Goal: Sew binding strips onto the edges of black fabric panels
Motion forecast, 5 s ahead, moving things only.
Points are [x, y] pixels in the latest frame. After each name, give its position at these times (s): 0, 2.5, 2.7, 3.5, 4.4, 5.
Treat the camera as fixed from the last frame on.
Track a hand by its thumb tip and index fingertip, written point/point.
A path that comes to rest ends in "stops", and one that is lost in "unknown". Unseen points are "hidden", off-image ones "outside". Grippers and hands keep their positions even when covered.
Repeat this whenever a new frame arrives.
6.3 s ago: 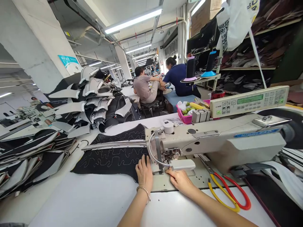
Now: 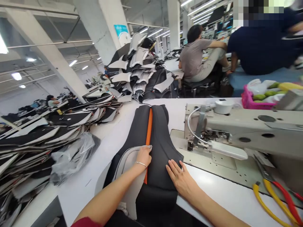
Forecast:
black seat cover panel with orange stripe: [152, 151] [154, 137] [155, 137] [155, 135] [155, 135] [162, 118]
curved gray-backed fabric panel: [129, 180] [161, 162] [161, 161] [162, 159] [166, 162] [175, 146]
left hand: [147, 155]/[152, 152] [188, 151]/[190, 151] [188, 151]/[190, 152] [189, 151]/[190, 152] [187, 162]/[189, 166] [182, 155]/[187, 154]
right hand: [174, 177]/[165, 166] [184, 163]/[184, 164] [184, 163]/[184, 164] [185, 163]/[185, 164] [186, 181]/[185, 181] [194, 174]/[195, 175]

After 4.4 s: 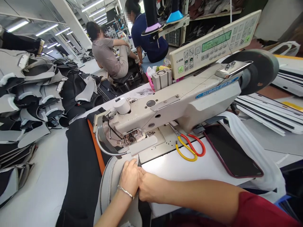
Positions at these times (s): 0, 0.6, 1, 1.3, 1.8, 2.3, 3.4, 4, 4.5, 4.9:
black seat cover panel with orange stripe: [88, 173] [87, 144] [89, 148] [87, 150] [82, 180] [90, 170] [91, 165] [90, 164] [89, 165] [87, 165]
curved gray-backed fabric panel: [116, 192] [119, 162] [124, 161] [121, 164] [116, 190] [121, 192] [119, 189] [120, 189] [121, 187] [122, 184]
short white binding strip: hidden hidden hidden hidden [140, 189] [137, 172] [139, 172] [139, 170] [139, 171] [138, 160]
left hand: [135, 170]/[140, 170] [131, 163]/[136, 156] [131, 164]/[138, 157] [132, 165]/[138, 158] [133, 180]/[140, 168] [133, 165]/[138, 157] [134, 162]/[138, 154] [134, 161]/[139, 152] [136, 161]/[138, 157] [137, 154]/[141, 154]
right hand: [142, 191]/[141, 191] [145, 176]/[146, 176] [169, 125]/[168, 125] [163, 127]/[165, 125] [148, 191]/[152, 197] [140, 179]/[137, 175] [142, 179]/[144, 180] [142, 180]/[146, 181] [141, 179]/[143, 180] [139, 171]/[141, 171]

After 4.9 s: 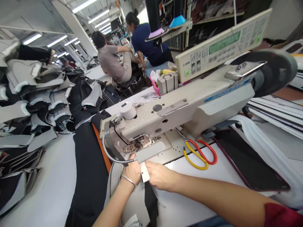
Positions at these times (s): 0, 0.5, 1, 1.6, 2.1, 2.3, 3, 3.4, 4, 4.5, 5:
black seat cover panel with orange stripe: [92, 173] [91, 171] [94, 185] [96, 187] [97, 177] [96, 177] [95, 175] [95, 174] [94, 171] [95, 166] [96, 165]
curved gray-backed fabric panel: [128, 195] [128, 183] [134, 189] [131, 193] [128, 188] [128, 188] [125, 185] [122, 179] [122, 173] [122, 170] [119, 168]
right hand: [146, 181]/[147, 181] [151, 183]/[153, 184] [155, 204]/[156, 199] [156, 205]/[159, 204] [151, 208]/[157, 210] [150, 209]/[155, 210] [149, 200]/[152, 201] [145, 181]/[146, 180] [145, 174]/[149, 177] [147, 168]/[149, 172] [145, 167]/[147, 169]

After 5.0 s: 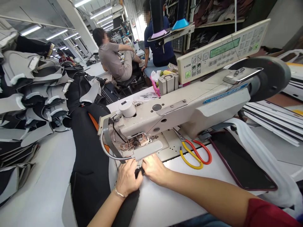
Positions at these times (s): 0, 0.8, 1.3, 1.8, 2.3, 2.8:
black seat cover panel with orange stripe: [92, 161] [92, 159] [91, 157] [90, 156] [90, 153] [90, 149]
curved gray-backed fabric panel: [116, 164] [119, 165] [115, 163] [113, 160] [111, 157] [109, 146]
left hand: [138, 168]/[140, 161] [138, 163]/[142, 162] [134, 157]/[140, 157] [136, 162]/[139, 162] [135, 163]/[140, 162] [133, 154]/[135, 155]
right hand: [142, 164]/[143, 165] [144, 177]/[144, 175] [141, 168]/[139, 167] [143, 176]/[139, 171] [143, 177]/[138, 171] [139, 176]/[135, 165]

